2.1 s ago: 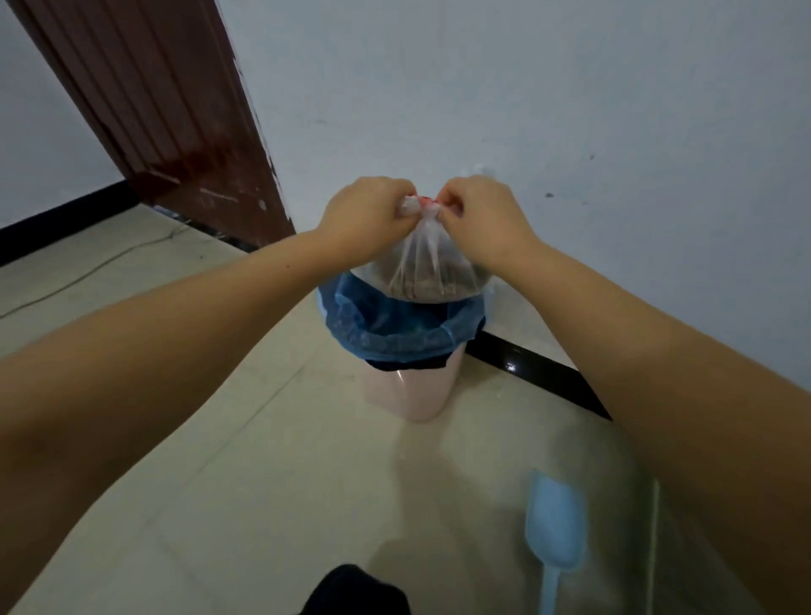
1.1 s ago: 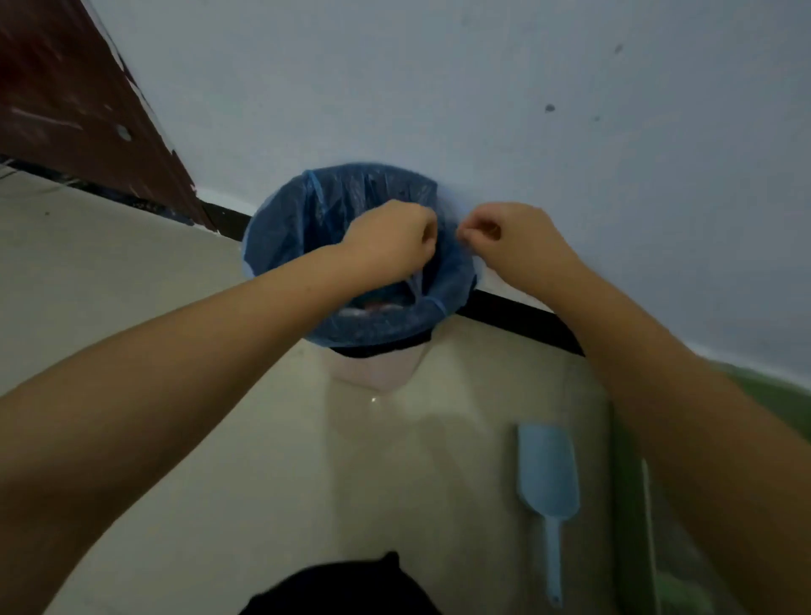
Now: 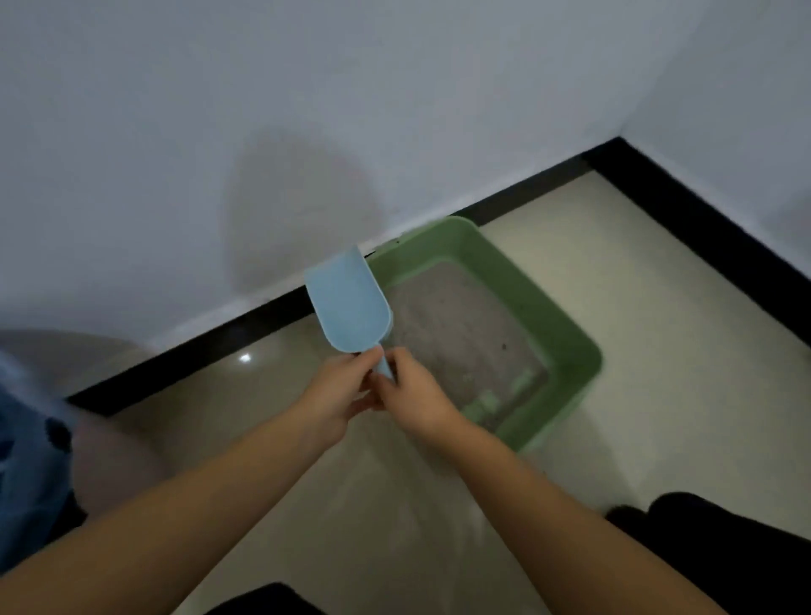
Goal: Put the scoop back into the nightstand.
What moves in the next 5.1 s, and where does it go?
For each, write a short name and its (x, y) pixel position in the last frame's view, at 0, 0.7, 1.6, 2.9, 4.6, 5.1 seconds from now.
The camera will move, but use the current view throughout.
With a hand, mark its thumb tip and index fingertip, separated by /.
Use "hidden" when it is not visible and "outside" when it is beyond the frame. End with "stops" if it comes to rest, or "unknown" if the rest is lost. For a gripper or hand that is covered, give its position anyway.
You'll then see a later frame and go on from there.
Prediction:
light blue litter scoop: (354, 313) outside outside outside hidden outside
left hand: (378, 351)/(389, 354) outside outside outside unknown
right hand: (373, 366)/(373, 367) outside outside outside unknown

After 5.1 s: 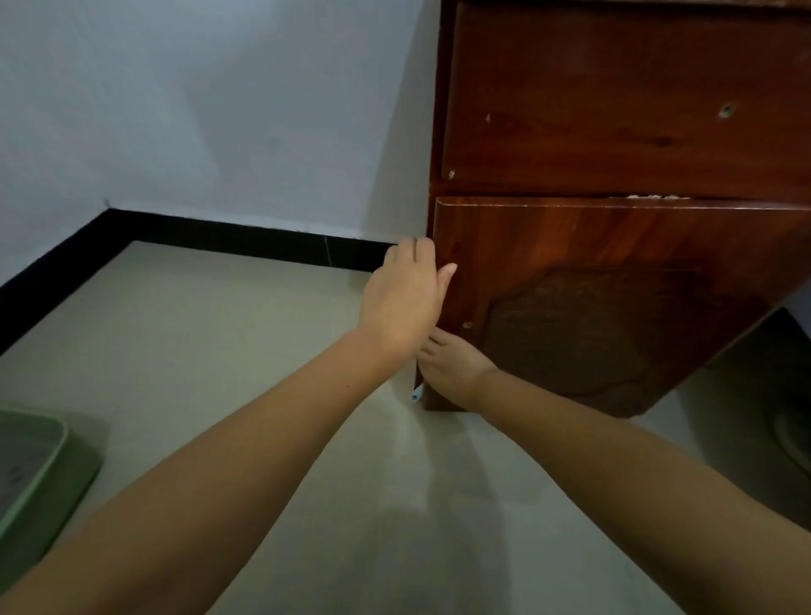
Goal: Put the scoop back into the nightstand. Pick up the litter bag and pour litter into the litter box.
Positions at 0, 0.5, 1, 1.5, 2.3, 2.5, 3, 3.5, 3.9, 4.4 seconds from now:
red-brown wooden nightstand door: (596, 304) (602, 303) (359, 326) hidden hidden hidden hidden hidden hidden hidden
left hand: (451, 256)/(429, 238) (427, 267)/(413, 239) outside outside unknown
right hand: (448, 371)/(419, 346) (421, 372)/(400, 347) (51, 358)/(96, 343) outside unknown

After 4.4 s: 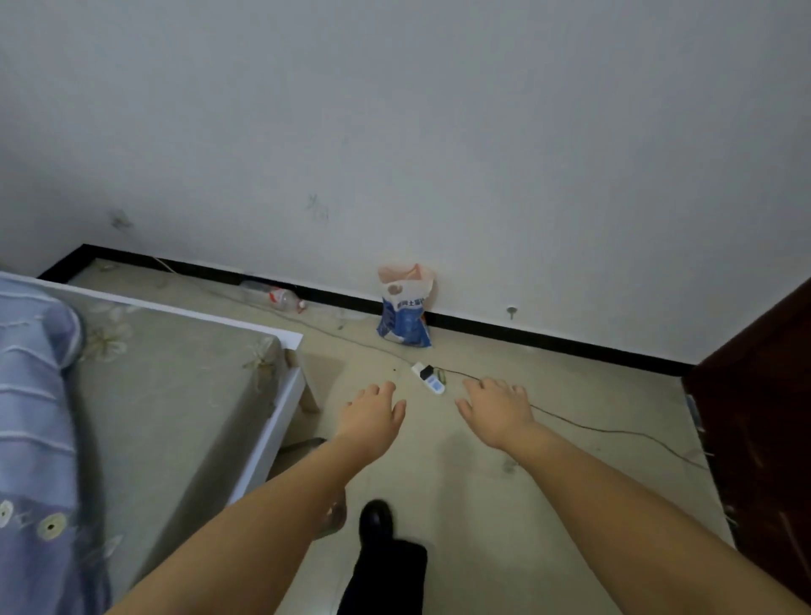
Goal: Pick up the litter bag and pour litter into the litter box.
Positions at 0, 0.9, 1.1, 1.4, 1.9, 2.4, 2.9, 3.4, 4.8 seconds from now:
blue, white and orange cat litter bag: (405, 307) (405, 307) (405, 302) (416, 321) (404, 330) (410, 329) (444, 310) (513, 423) hidden
left hand: (402, 397)/(393, 388) (370, 243)/(366, 248) (377, 255)/(373, 260) (385, 271)/(378, 271) (371, 278)/(373, 280) (381, 269)/(383, 271) (421, 228)/(421, 228) (554, 315)/(548, 314) unknown
right hand: (459, 396)/(466, 385) (406, 253)/(407, 256) (395, 261)/(396, 261) (391, 292)/(394, 291) (405, 282)/(404, 278) (406, 275)/(408, 282) (448, 239)/(448, 242) (540, 358)/(538, 365) unknown

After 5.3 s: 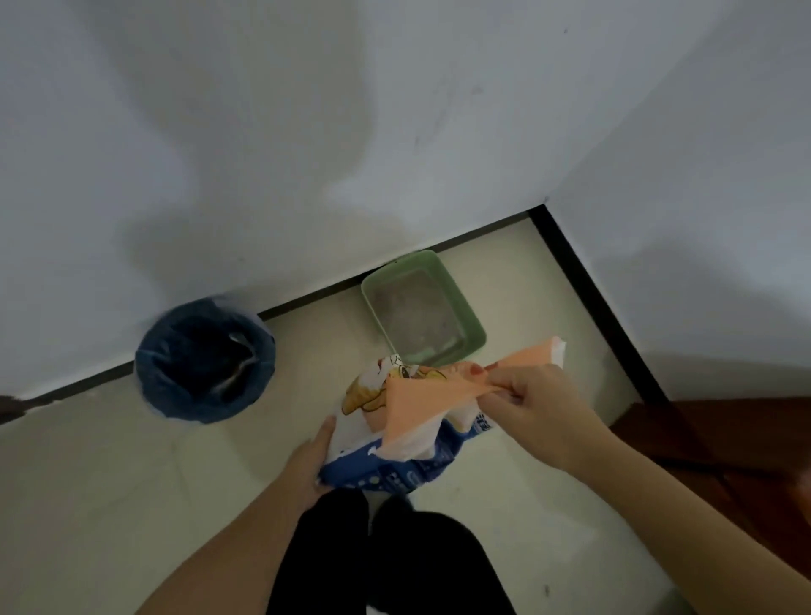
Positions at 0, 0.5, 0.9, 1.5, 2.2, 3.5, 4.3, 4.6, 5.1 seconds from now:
blue, white and orange cat litter bag: (405, 425) (406, 384) (406, 380) (397, 374) (406, 354) (415, 344) (389, 333) (389, 322) (412, 338)
left hand: (338, 416)/(349, 439) (368, 415)/(365, 425) (377, 405)/(370, 415) (367, 395)/(360, 397) (384, 379)/(380, 382) (378, 356)/(376, 359) (359, 350)/(358, 354) (357, 346)/(357, 350) (377, 350)/(374, 357)
right hand: (486, 393)/(514, 411) (424, 341)/(442, 344) (424, 334)/(440, 333) (428, 332)/(433, 340) (434, 306)/(437, 310) (452, 315)/(456, 321) (428, 292)/(432, 290) (422, 276)/(425, 276) (453, 302)/(458, 304)

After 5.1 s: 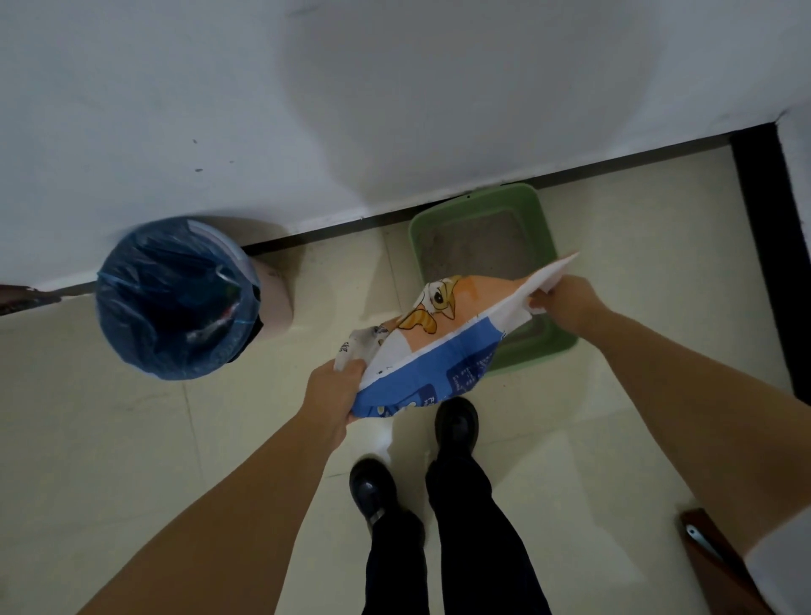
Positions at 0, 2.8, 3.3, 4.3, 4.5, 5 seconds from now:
blue, white and orange cat litter bag: (437, 342) (384, 310) (382, 356) (375, 404) (419, 418) (310, 586)
left hand: (366, 357)/(364, 362) (307, 329)/(310, 331) (317, 398)/(318, 401) (411, 348)/(412, 320) (399, 413)/(391, 403) outside/(253, 590)
right hand: (528, 293)/(538, 294) (488, 258)/(488, 253) (472, 272)/(477, 282) (418, 383)/(437, 377) (409, 402)/(412, 388) (391, 518)/(385, 493)

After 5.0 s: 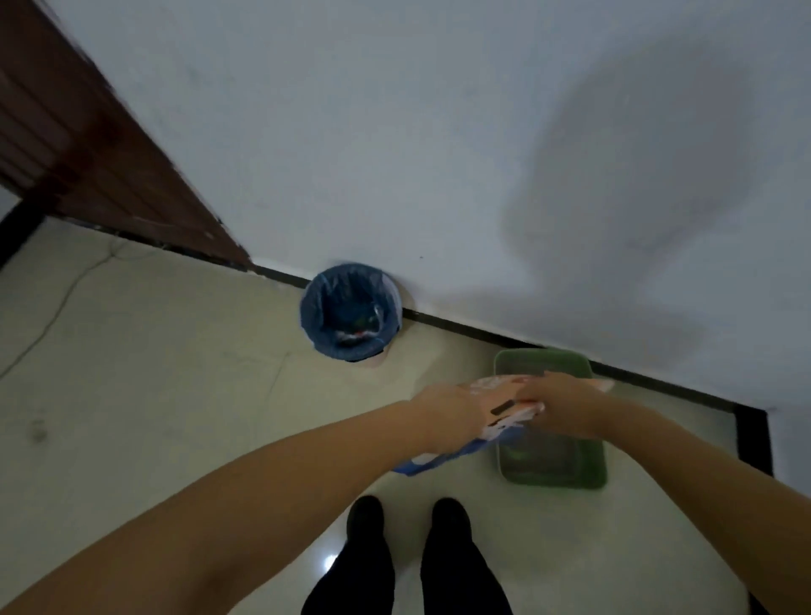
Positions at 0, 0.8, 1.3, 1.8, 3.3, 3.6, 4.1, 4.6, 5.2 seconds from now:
blue, white and orange cat litter bag: (482, 421) outside outside outside outside outside outside outside outside
left hand: (469, 408)/(467, 407) outside outside outside outside outside outside outside outside
right hand: (519, 414)/(511, 413) (184, 577)/(217, 553) outside outside outside outside outside outside outside

